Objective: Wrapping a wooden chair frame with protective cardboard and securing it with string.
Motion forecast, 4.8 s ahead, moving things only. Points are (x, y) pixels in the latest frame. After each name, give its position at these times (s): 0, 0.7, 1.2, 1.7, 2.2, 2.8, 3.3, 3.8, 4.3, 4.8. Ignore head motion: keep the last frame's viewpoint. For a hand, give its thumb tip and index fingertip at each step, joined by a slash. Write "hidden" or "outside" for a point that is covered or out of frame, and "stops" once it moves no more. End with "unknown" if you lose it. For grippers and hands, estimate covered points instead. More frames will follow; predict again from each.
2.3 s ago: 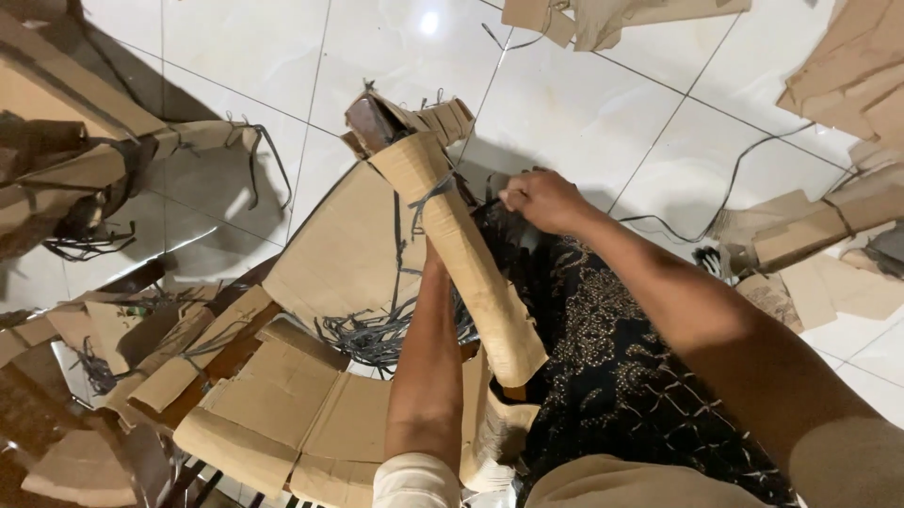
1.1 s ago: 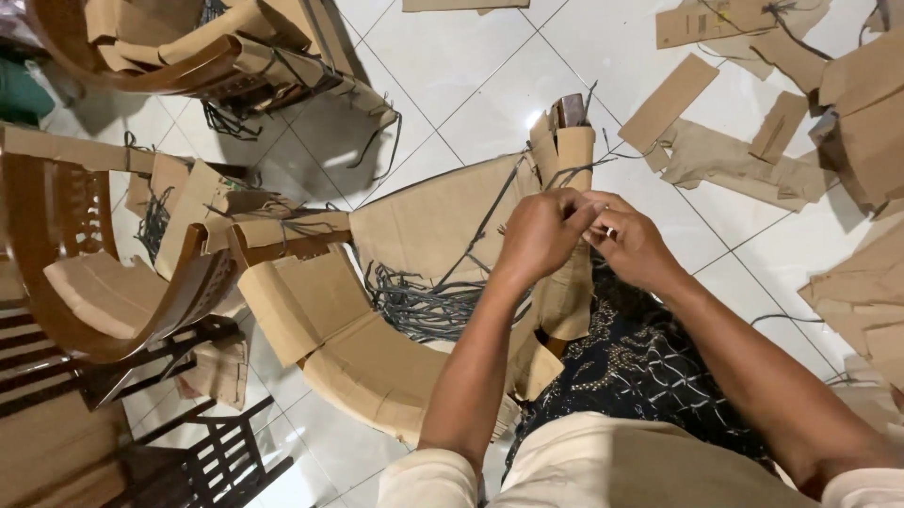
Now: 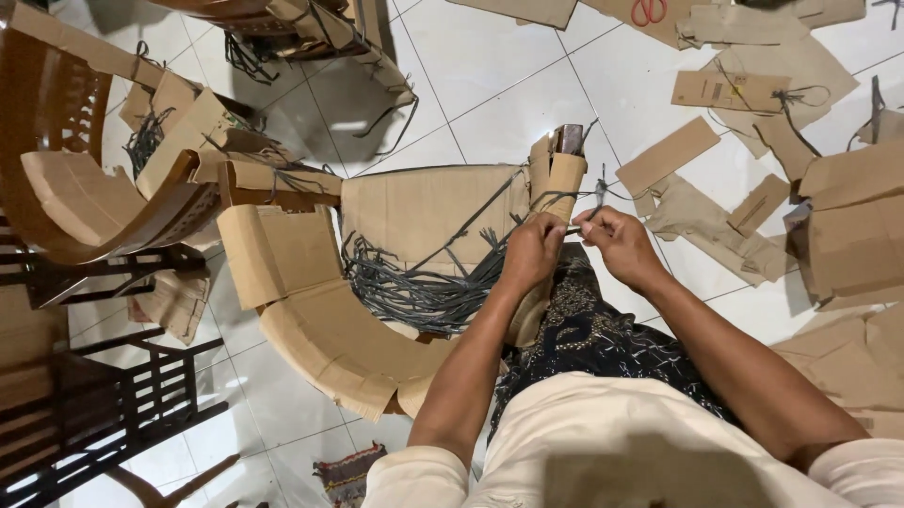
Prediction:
black plastic string: (573, 230) (587, 233) (573, 223) (561, 219) (550, 232) (551, 240) (552, 230) (551, 225) (565, 227) (580, 227)
left hand: (562, 228)/(564, 226) (565, 223)/(567, 219) (569, 233)/(570, 227) (564, 222)/(560, 239) (546, 210)/(545, 224) (536, 213)/(539, 200) (551, 237)/(544, 233) (533, 230)/(525, 231) (536, 221)/(533, 230) (575, 236)/(574, 216)
right hand: (584, 224)/(583, 234) (620, 234)/(623, 244) (574, 203)/(573, 215) (565, 227)/(567, 206) (559, 239)/(556, 225) (559, 239)/(552, 241) (559, 227)/(553, 228) (578, 224)/(578, 220) (606, 233)/(607, 236) (605, 233)/(604, 233)

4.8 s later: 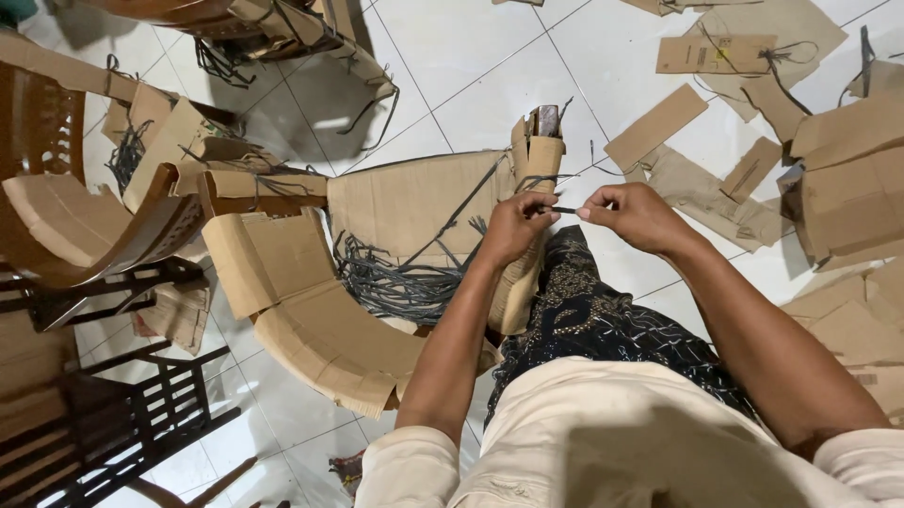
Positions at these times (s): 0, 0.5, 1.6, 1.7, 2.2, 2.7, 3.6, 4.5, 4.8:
black plastic string: (561, 210) (534, 208) (529, 190) (527, 185) (538, 205) stops
folded cardboard piece: hidden hidden hidden hidden hidden hidden (485, 359) (466, 361) (445, 363)
left hand: (557, 220)/(555, 199) (551, 207)/(551, 202) (540, 216)/(516, 178) (538, 218)/(517, 177) (532, 213)/(519, 177) (533, 209)/(535, 200) (529, 218)/(523, 220) (487, 329)/(474, 304) (496, 365)/(475, 328)
right hand: (585, 215)/(584, 215) (570, 199)/(549, 185) (545, 202)/(548, 192) (545, 200)/(545, 192) (549, 211)/(543, 203) (548, 207)/(541, 211) (563, 205)/(564, 194) (586, 255)/(587, 248) (538, 295)/(537, 289)

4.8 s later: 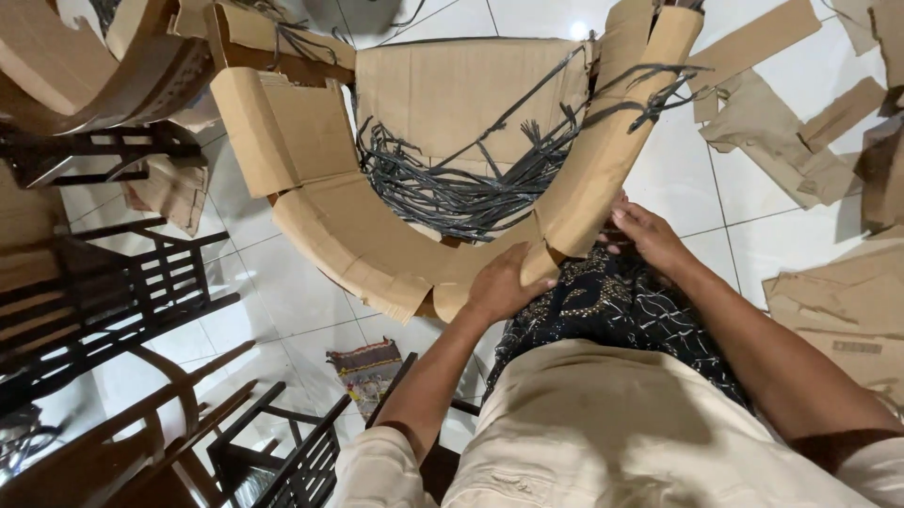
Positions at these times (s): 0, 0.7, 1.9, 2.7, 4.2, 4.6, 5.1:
black plastic string: hidden hidden hidden (457, 162) (416, 189) (415, 189) (464, 201)
folded cardboard piece: (487, 275) (503, 266) (493, 266) (491, 275) stops
left hand: (556, 285)/(531, 242) (536, 301)/(518, 255) (461, 243)/(468, 224) (456, 174)/(455, 175) (363, 147)/(368, 143) (345, 131)/(350, 129) (377, 173)/(368, 174)
right hand: (614, 214)/(607, 208) (571, 245)/(578, 250) (502, 277)/(494, 268) (504, 268)/(496, 267) (472, 245)/(461, 254) (484, 253)/(471, 261) (562, 245)/(550, 253)

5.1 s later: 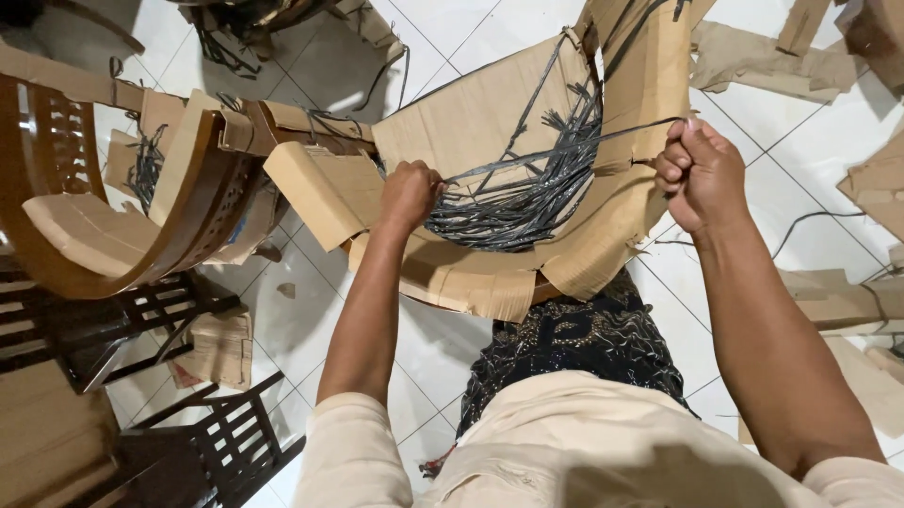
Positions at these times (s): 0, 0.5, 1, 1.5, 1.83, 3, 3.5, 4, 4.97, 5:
black plastic string: (551, 151) (549, 139) (591, 184) (690, 191) (711, 183) (652, 233) hidden hidden (633, 243) (634, 242)
left hand: (446, 184)/(437, 192) (428, 156)/(435, 156) (566, 190)/(564, 196) (525, 176)/(530, 182) (555, 204)/(560, 209) (594, 203)/(590, 218) (612, 188)/(605, 209) (593, 193)/(598, 215) (578, 213)/(559, 227) (575, 217)/(558, 227)
right hand: (684, 120)/(675, 135) (676, 129)/(661, 149) (627, 172)/(623, 189) (721, 169)/(711, 186) (725, 183)/(717, 204) (672, 226)/(662, 231) (622, 212)/(634, 206) (617, 219)/(637, 194) (623, 258)/(626, 267) (628, 255)/(631, 265)

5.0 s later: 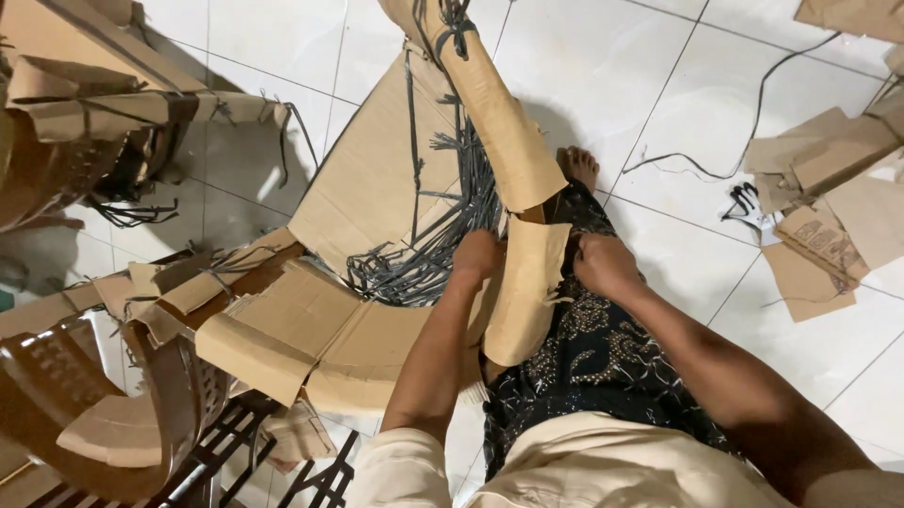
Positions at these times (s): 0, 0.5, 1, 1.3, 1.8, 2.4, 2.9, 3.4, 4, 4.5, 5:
black plastic string: (573, 243) (557, 285) (559, 314) (559, 309) (527, 298) (542, 291) (521, 285) (518, 282) (526, 301) (519, 298) (529, 294)
left hand: (502, 249)/(492, 262) (479, 296)/(474, 310) (531, 338)/(534, 330) (550, 325)/(551, 295) (538, 303)/(534, 304) (522, 284)/(518, 288) (516, 271)/(519, 291) (512, 261)/(503, 282) (530, 318)/(515, 306) (509, 319)/(513, 318) (489, 302)/(501, 312)
right hand: (574, 259)/(583, 264) (574, 278)/(573, 284) (586, 295)/(583, 301) (579, 320)/(578, 319) (538, 304)/(519, 281) (558, 291)/(561, 293) (525, 315)/(516, 267) (522, 297)/(526, 287) (528, 299)/(529, 299) (532, 300)/(529, 294) (556, 293)/(558, 289)

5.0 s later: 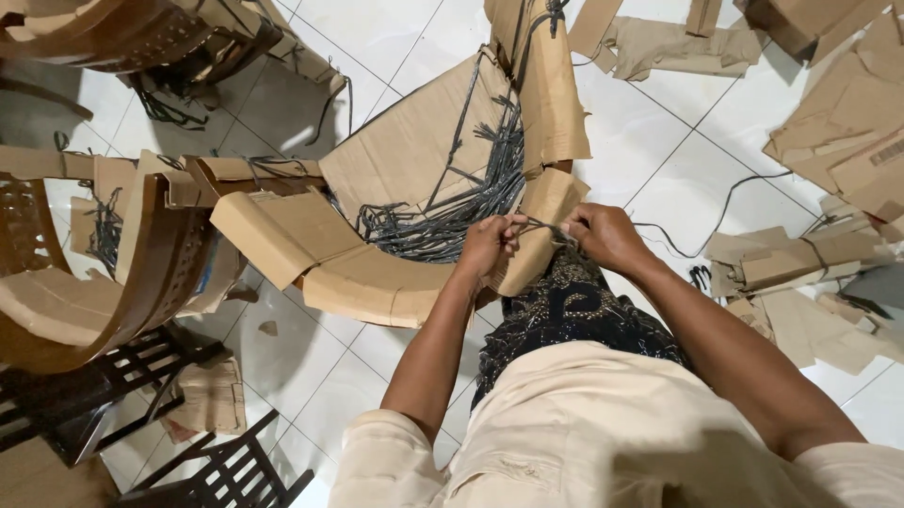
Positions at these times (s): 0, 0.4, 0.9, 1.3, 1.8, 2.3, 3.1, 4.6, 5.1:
black plastic string: (544, 226) (549, 228) (552, 219) (542, 208) (541, 210) (543, 201) (537, 199) (547, 221) (544, 211)
left hand: (511, 222)/(518, 233) (508, 205)/(515, 220) (555, 229)/(555, 217) (555, 217)/(554, 218) (546, 206)/(541, 210) (546, 220)/(528, 188) (541, 220)/(524, 185) (513, 211)/(507, 218) (514, 213)/(521, 234)
right hand: (565, 231)/(566, 231) (575, 234)/(578, 239) (554, 218)/(562, 220) (551, 214)/(541, 208) (553, 218)/(548, 213) (543, 217)/(545, 217) (547, 209)/(545, 205) (573, 223)/(575, 229) (581, 178)/(584, 189)

